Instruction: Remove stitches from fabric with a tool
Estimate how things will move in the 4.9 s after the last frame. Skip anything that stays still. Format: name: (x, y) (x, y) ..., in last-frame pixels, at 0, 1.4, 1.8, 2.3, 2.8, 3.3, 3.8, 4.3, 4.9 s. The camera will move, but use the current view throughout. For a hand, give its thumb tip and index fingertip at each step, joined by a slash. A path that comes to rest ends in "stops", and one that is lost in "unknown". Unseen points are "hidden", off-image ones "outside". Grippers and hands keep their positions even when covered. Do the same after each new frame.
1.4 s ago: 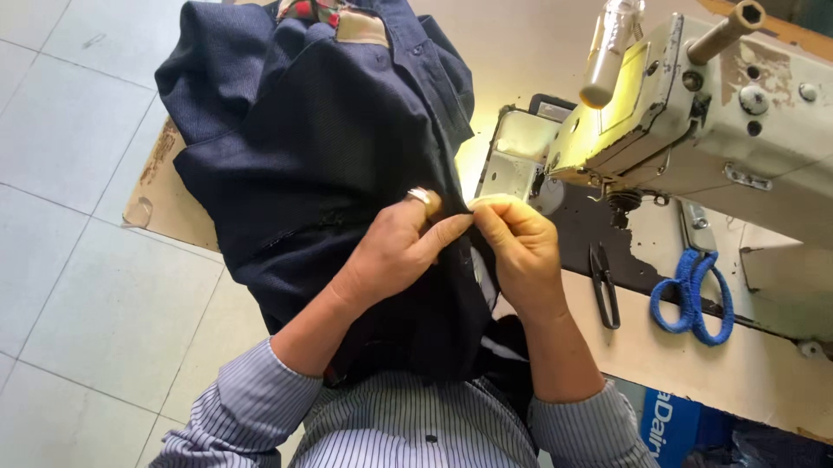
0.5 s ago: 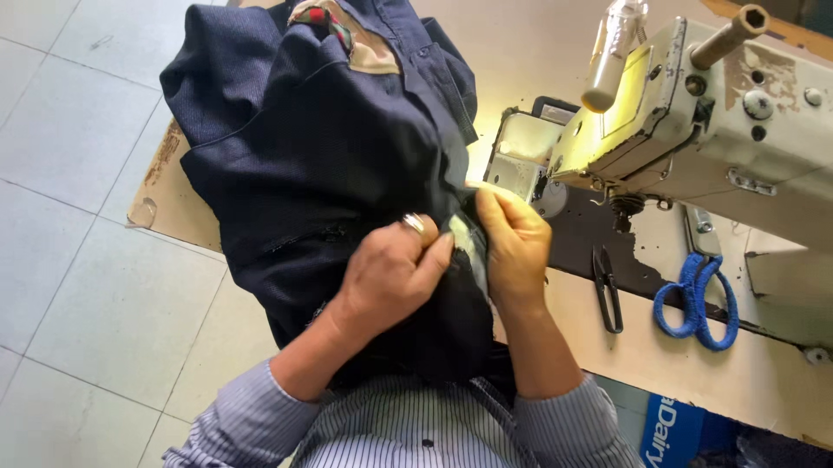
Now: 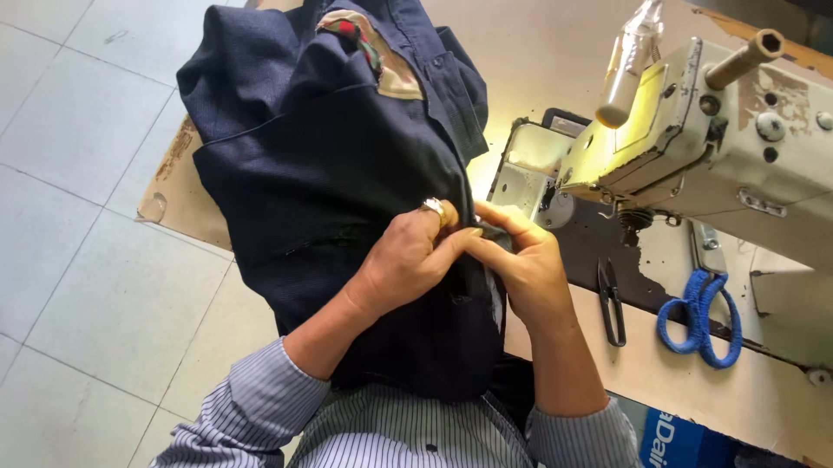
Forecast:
left hand: (475, 227)/(451, 242) (470, 221)/(456, 235) (476, 220)/(451, 243) (470, 228)/(430, 237) (468, 232)/(446, 246) (492, 258)/(460, 280) (464, 219)/(441, 242) (468, 222)/(442, 245) (467, 215)/(442, 216)
right hand: (460, 238)/(471, 206) (492, 216)/(499, 190) (466, 204)/(468, 197) (504, 206)/(495, 200) (461, 240)/(477, 205) (478, 190)/(470, 189) (500, 220)/(492, 221) (469, 211)/(473, 200) (502, 220)/(492, 221)

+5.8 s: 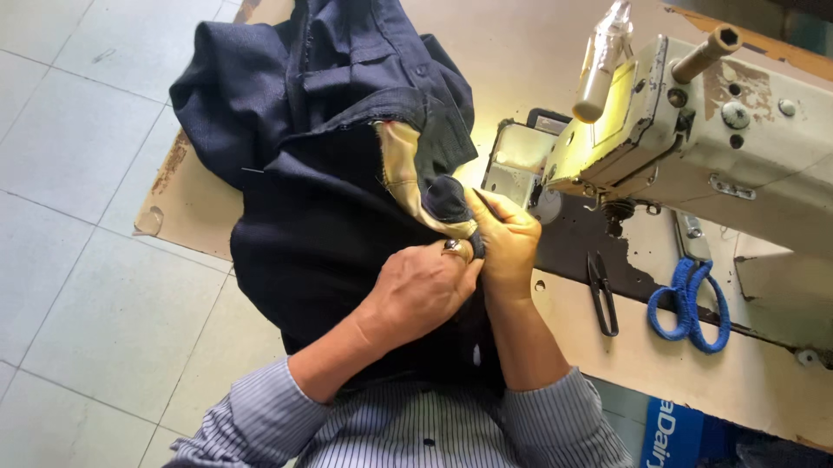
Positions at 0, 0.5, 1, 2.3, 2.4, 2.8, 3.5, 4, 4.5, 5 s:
left hand: (481, 261)/(452, 275) (466, 224)/(461, 231) (462, 227)/(451, 240) (480, 244)/(451, 261) (479, 245)/(449, 268) (478, 250)/(450, 273) (472, 233)/(456, 258) (476, 230)/(460, 264) (485, 229)/(443, 240) (489, 222)/(469, 258)
right hand: (466, 191)/(467, 189) (476, 239)/(477, 231) (472, 226)/(520, 184) (456, 248)/(478, 219) (476, 225)/(483, 225) (475, 188)/(472, 190) (475, 242)/(486, 203) (473, 204)/(469, 202) (499, 232)/(494, 222) (466, 256)/(483, 217)

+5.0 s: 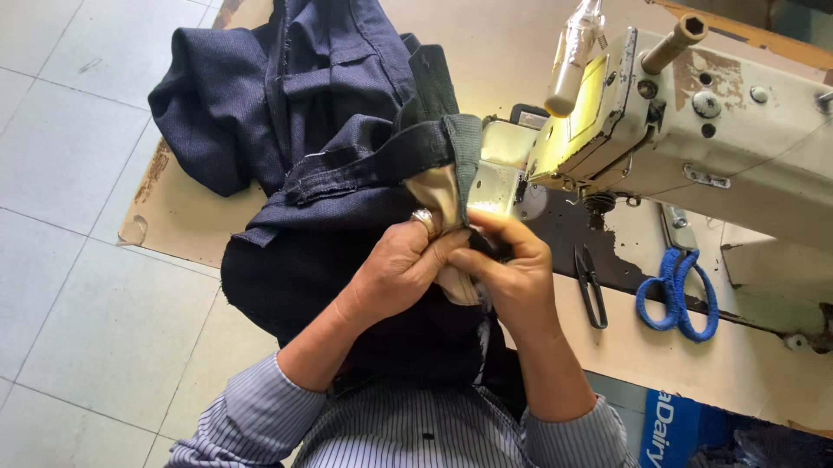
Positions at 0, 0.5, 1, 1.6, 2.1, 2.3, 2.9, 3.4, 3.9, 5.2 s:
left hand: (471, 219)/(453, 256) (485, 274)/(449, 292) (461, 243)/(420, 238) (463, 227)/(452, 260) (484, 262)/(449, 280) (472, 257)/(439, 280) (462, 241)/(442, 202) (456, 241)/(465, 225) (451, 263)/(431, 277) (452, 232)/(443, 234)
right hand: (450, 254)/(466, 215) (459, 203)/(458, 201) (476, 240)/(472, 234) (446, 248)/(463, 212) (463, 192)/(466, 190) (476, 189)/(478, 183) (472, 225)/(475, 212) (457, 233)/(458, 209) (442, 211)/(441, 208) (453, 227)/(455, 210)

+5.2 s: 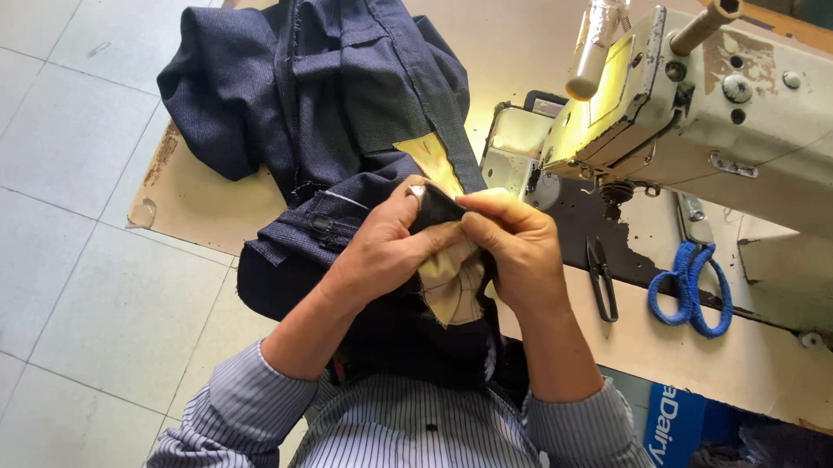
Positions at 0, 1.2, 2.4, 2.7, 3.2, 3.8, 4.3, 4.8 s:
navy blue trousers: (345, 172) (349, 170) (351, 172) (352, 172) (351, 171) (355, 158) (349, 168) (347, 173)
black thread snips: (601, 279) (601, 279) (601, 279) (601, 279) (601, 279) (601, 279) (553, 273) (521, 261)
left hand: (461, 220)/(451, 223) (463, 233)/(460, 240) (473, 241)/(481, 251) (483, 240)/(489, 246) (479, 240)/(487, 225) (483, 229)/(480, 219) (475, 226)/(481, 216) (478, 234)/(491, 232)
right hand: (461, 216)/(464, 199) (463, 231)/(471, 201) (484, 222)/(485, 219) (504, 213)/(501, 235) (505, 212)/(496, 226) (564, 243)/(581, 232) (566, 251)/(547, 256) (518, 240)/(503, 267)

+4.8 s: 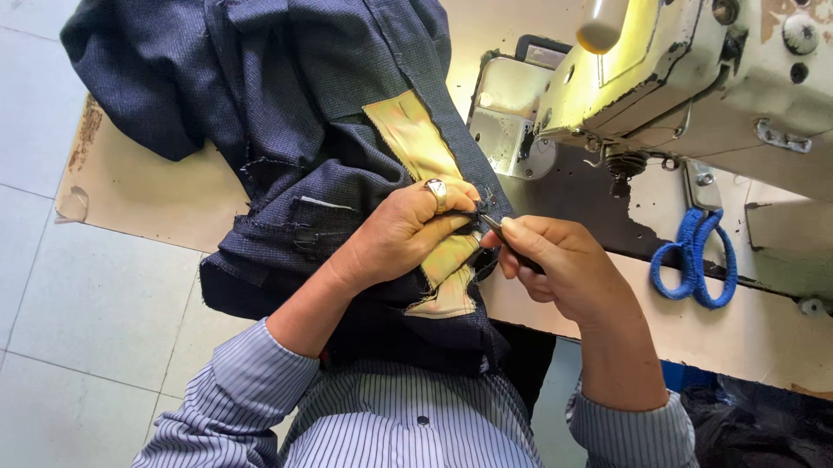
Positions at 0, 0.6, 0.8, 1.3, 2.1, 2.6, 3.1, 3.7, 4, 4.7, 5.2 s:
black thread snips: (513, 244) (510, 247) (509, 244) (519, 248) (543, 227) (558, 213) (533, 196) (558, 212) (533, 246) (523, 239) (524, 244)
left hand: (464, 215)/(478, 212) (476, 218)/(471, 223) (477, 215)/(470, 223) (465, 213)/(480, 206) (468, 223)/(460, 234) (465, 205)/(469, 202) (491, 253)/(485, 255) (455, 208)/(458, 202) (469, 234)/(477, 220) (472, 224)/(458, 206) (458, 216)/(462, 217)
right hand: (509, 221)/(492, 250) (499, 226)/(492, 252) (495, 226)/(492, 253) (512, 224)/(494, 258) (487, 223)/(489, 254) (557, 216)/(519, 196) (495, 176)/(484, 193) (524, 186)/(525, 169) (489, 220)/(485, 216) (492, 218)/(485, 210) (492, 211)/(485, 205)

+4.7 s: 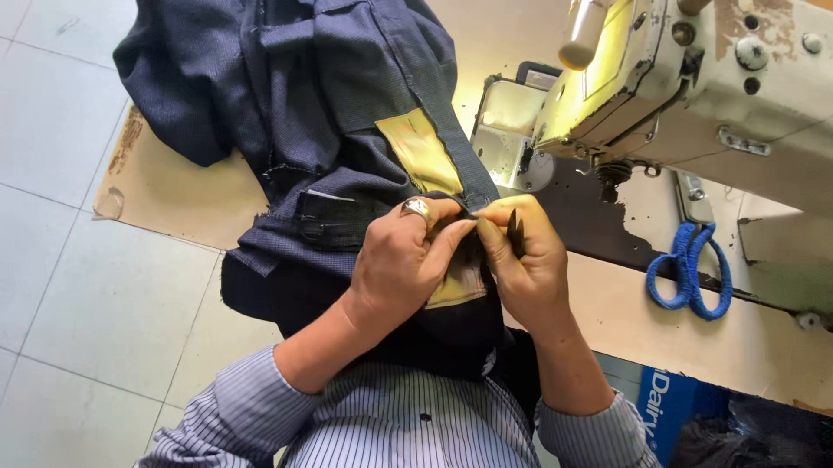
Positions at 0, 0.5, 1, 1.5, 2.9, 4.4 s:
navy blue trousers: (328, 156) (326, 157) (324, 155) (325, 155) (326, 152) (295, 151)
black thread snips: (515, 235) (516, 240) (511, 250) (507, 261) (517, 238) (629, 233)
left hand: (469, 223)/(457, 208) (457, 215)/(460, 216) (470, 214)/(477, 213) (478, 222)/(483, 220) (472, 236)/(460, 238) (409, 174)/(355, 203)
right hand: (488, 219)/(483, 212) (489, 212)/(482, 208) (550, 221)/(527, 214) (507, 224)/(479, 250) (481, 220)/(481, 232) (415, 257)/(448, 268)

